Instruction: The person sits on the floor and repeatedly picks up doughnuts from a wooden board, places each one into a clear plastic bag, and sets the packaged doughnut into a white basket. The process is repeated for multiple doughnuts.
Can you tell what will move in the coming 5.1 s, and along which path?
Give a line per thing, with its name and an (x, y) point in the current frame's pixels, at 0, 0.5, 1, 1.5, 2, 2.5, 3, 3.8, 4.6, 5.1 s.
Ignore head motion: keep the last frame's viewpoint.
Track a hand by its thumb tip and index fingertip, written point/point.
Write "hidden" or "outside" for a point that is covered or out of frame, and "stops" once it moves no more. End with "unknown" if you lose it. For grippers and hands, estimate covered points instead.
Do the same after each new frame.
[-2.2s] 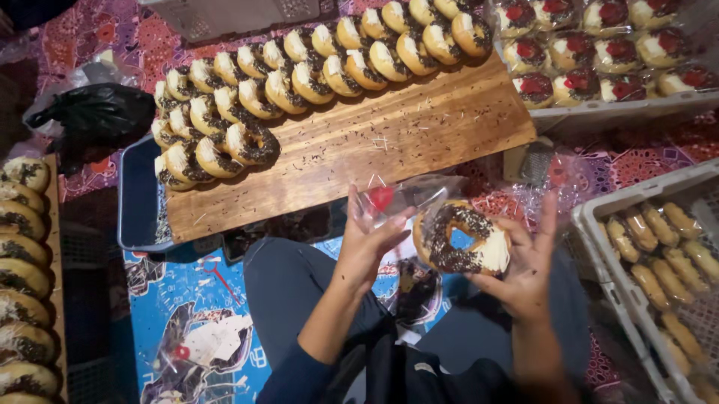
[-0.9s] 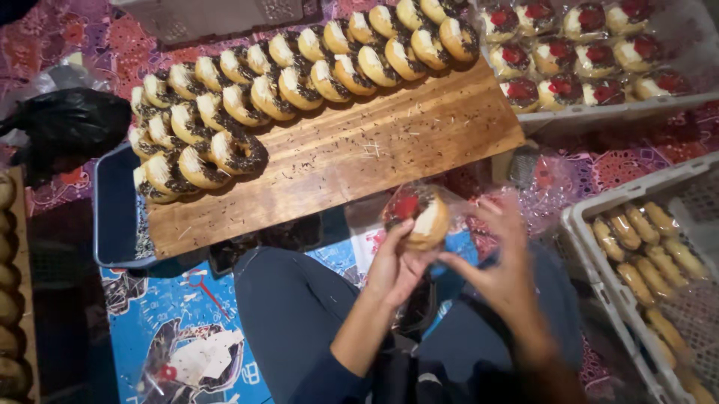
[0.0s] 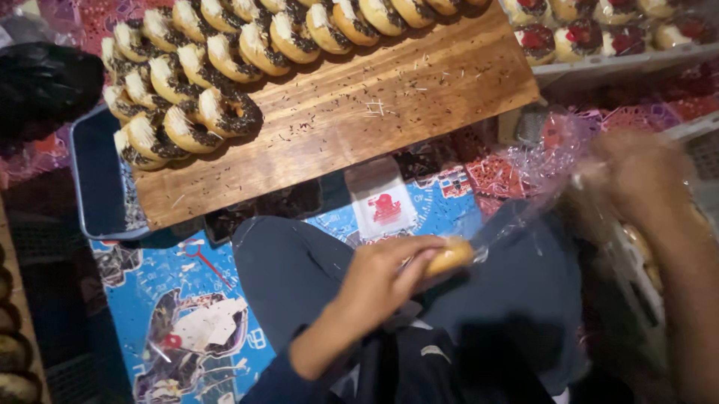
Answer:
chocolate and cheese doughnut: (446, 257) (402, 275) (300, 249) (356, 226) (442, 170) stops
chocolate and cheese doughnut: (229, 112) (229, 112) (229, 112) (229, 112) (229, 112) (229, 112) (229, 112) (390, 183) (446, 250) (421, 274)
clear plastic bag with red logo: (452, 255) (400, 284) (300, 251) (354, 228) (442, 171) stops
clear plastic bag with red logo: (381, 202) (381, 202) (381, 202) (381, 202) (386, 205) (277, 211) (224, 247) (340, 181) (442, 239) (420, 274)
left hand: (436, 262)/(446, 250) (374, 234)/(389, 220) (282, 278)/(278, 282) (317, 254)/(314, 242) (373, 216)/(355, 187) (249, 221)/(271, 211) (192, 235)/(211, 219) (328, 171)/(346, 157) (428, 234)/(438, 220) (443, 280)/(466, 273)
right hand: (503, 215)/(514, 188) (408, 261)/(402, 244) (332, 249)/(331, 250) (373, 222)/(374, 209) (357, 183)/(353, 167) (301, 237)/(285, 214) (331, 146)/(322, 79) (403, 212)/(468, 137) (472, 224)/(466, 209) (470, 275)/(464, 251)

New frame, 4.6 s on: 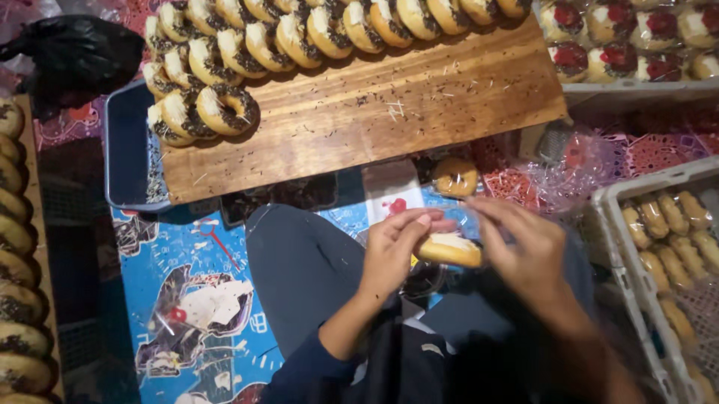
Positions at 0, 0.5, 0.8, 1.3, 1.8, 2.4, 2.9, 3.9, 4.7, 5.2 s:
chocolate and cheese doughnut: (449, 247) (425, 270) (412, 283) (299, 261) (457, 167) (466, 177) stops
chocolate and cheese doughnut: (227, 110) (227, 110) (227, 110) (227, 110) (227, 110) (227, 110) (226, 109) (356, 178) (434, 252) (432, 336)
clear plastic bag with red logo: (447, 236) (422, 270) (409, 288) (298, 261) (456, 167) (465, 178) stops
clear plastic bag with red logo: (393, 196) (393, 196) (393, 196) (393, 196) (393, 196) (381, 190) (230, 225) (330, 174) (433, 245) (433, 334)
left hand: (434, 230)/(444, 218) (444, 276)/(467, 272) (387, 238)/(398, 227) (270, 279)/(275, 282) (380, 207)/(364, 183) (367, 199)/(347, 183) (197, 220)/(219, 207) (303, 167)/(317, 153) (410, 219)/(424, 214) (436, 321)/(446, 320)
right hand: (478, 224)/(473, 209) (470, 275)/(467, 251) (431, 260)/(415, 250) (327, 247)/(329, 247) (472, 160)/(476, 156) (375, 200)/(373, 199) (219, 138)/(249, 71) (360, 210)/(412, 130) (460, 221)/(452, 201) (466, 315)/(440, 247)

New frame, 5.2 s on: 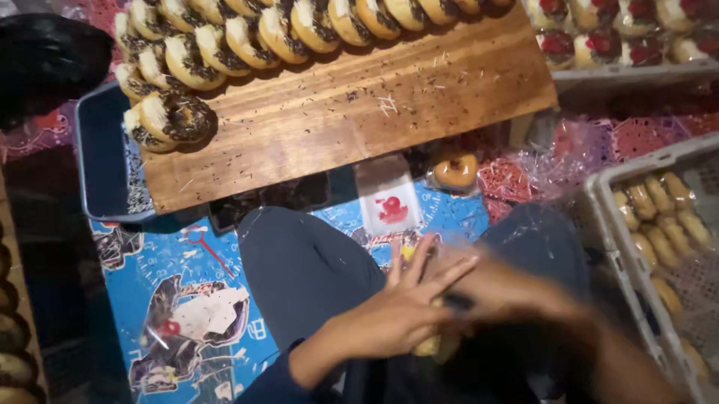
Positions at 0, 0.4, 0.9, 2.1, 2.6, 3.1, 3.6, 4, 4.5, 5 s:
chocolate and cheese doughnut: (433, 334) (364, 272) (308, 253) (704, 301) hidden hidden hidden hidden hidden hidden
chocolate and cheese doughnut: (180, 119) (180, 119) (180, 119) (180, 119) (180, 119) (180, 119) (180, 119) (180, 119) (294, 172) (302, 145)
clear plastic bag with red logo: (434, 332) (363, 278) (306, 253) (700, 303) hidden hidden hidden hidden hidden hidden
clear plastic bag with red logo: (388, 200) (388, 200) (388, 200) (388, 200) (388, 200) (383, 214) (193, 258) (211, 273) (261, 195) (247, 196)
left hand: (437, 320)/(446, 318) (328, 255)/(335, 251) (289, 272)/(289, 267) (411, 272)/(412, 249) (381, 219)/(370, 200) (375, 224)/(358, 194) (170, 253)/(182, 241) (186, 274)/(206, 261) (242, 196)/(249, 184) (228, 209)/(233, 197)
right hand: (465, 311)/(437, 245) (388, 228)/(370, 234) (336, 242)/(338, 237) (696, 309)/outside (585, 222)/(604, 196) (372, 196)/(374, 194) (208, 178)/(226, 140) (304, 174)/(298, 111) (307, 176)/(337, 105) (331, 159)/(344, 124)

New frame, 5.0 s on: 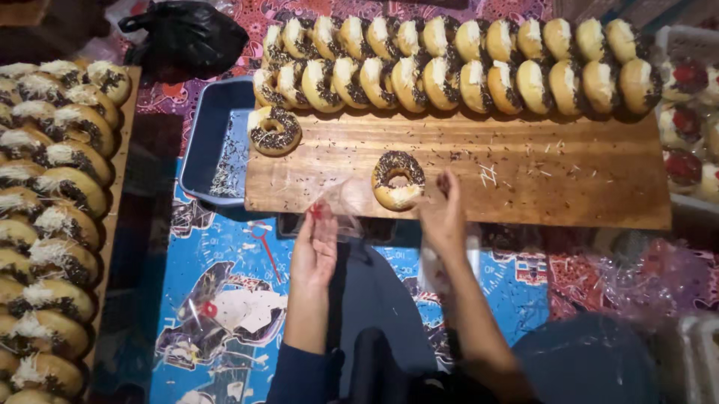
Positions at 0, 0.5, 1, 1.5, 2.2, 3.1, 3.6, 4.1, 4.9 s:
chocolate and cheese doughnut: (398, 180) (434, 224) (518, 273) (517, 259) (544, 386) (383, 267) (400, 291) (545, 262) (545, 262)
clear plastic bag with red logo: (333, 211) (385, 218) (456, 247) (512, 254) (539, 380) (384, 268) (400, 293) (545, 263) (545, 263)
clear plastic bag with red logo: (458, 267) (458, 267) (458, 267) (458, 267) (458, 267) (458, 267) (458, 267) (454, 260) (392, 251)
left hand: (310, 216)/(317, 207) (367, 208)/(376, 201) (447, 253)/(436, 223) (504, 253)/(518, 245) (531, 355)/(549, 354) (370, 290)/(370, 283) (380, 307)/(376, 291) (443, 278)/(437, 245) (383, 218)/(408, 220)
right hand: (422, 201)/(445, 172) (436, 258)/(519, 195) (510, 309)/(632, 255) (509, 298)/(638, 264) (578, 370)/(573, 347) (430, 273)/(423, 274) (437, 288)/(436, 272) (454, 251)/(457, 233) (666, 105)/(716, 104)

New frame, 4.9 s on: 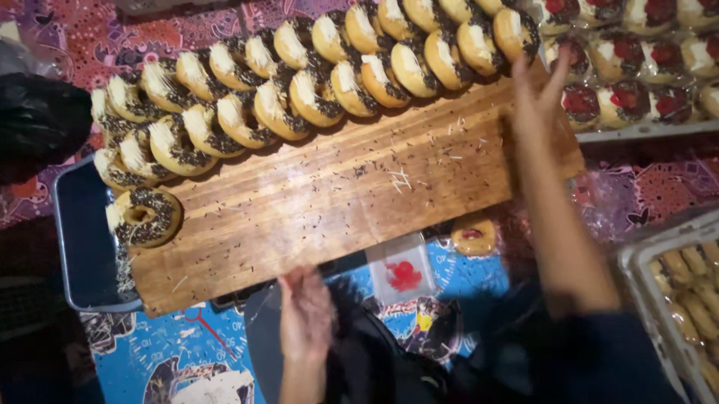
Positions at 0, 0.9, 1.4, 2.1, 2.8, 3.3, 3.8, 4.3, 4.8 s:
chocolate and cheese doughnut: (516, 36) (478, 227) (432, 328) outside outside (304, 356) (481, 238) (483, 244) (483, 244)
clear plastic bag with red logo: (312, 301) (365, 261) (409, 334) outside outside (304, 362) (480, 239) (482, 245) (482, 245)
clear plastic bag with red logo: (400, 269) (400, 269) (400, 269) (400, 269) (400, 269) (400, 269) (400, 269) (399, 289) (327, 299)
left hand: (285, 276)/(313, 266) (331, 252)/(351, 238) (410, 303)/(406, 281) (427, 388)/(442, 383) (362, 392)/(378, 374) (282, 393)/(281, 390) (393, 290)/(372, 262) (383, 297)/(368, 264) (301, 287)/(327, 275)
right hand: (508, 71)/(552, 54) (461, 251)/(570, 197) (440, 363)/(517, 281) (473, 396)/(459, 378) (413, 380)/(402, 372) (342, 347)/(344, 346) (479, 235)/(494, 222) (387, 276)/(377, 255) (450, 206)/(456, 196)

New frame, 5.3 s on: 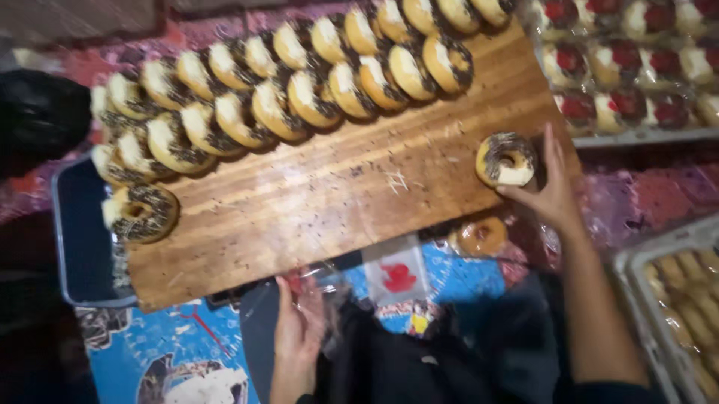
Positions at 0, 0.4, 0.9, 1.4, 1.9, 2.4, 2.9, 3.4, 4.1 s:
chocolate and cheese doughnut: (481, 236) (481, 236) (481, 236) (481, 236) (481, 236) (481, 236) (481, 236) (481, 236) outside
chocolate and cheese doughnut: (507, 162) (499, 202) (502, 400) (461, 342) outside outside (288, 375) (468, 271) outside
clear plastic bag with red logo: (480, 237) (480, 237) (480, 237) (480, 237) (480, 237) (480, 237) (480, 237) (480, 237) outside
clear plastic bag with red logo: (309, 286) (385, 262) (442, 318) (454, 334) outside outside (289, 376) (465, 273) outside
left hand: (280, 280)/(296, 270) (350, 243)/(378, 229) (418, 295)/(423, 276) (442, 309)/(456, 294) (467, 403)/(479, 391) outside outside/(271, 403) (427, 280)/(427, 273) (494, 388)/(505, 349)
right hand: (499, 181)/(557, 117) (477, 216)/(579, 179) (481, 375)/(590, 330) (486, 369)/(531, 314) outside/(501, 389) outside (330, 366)/(327, 360) (475, 279)/(481, 268) outside

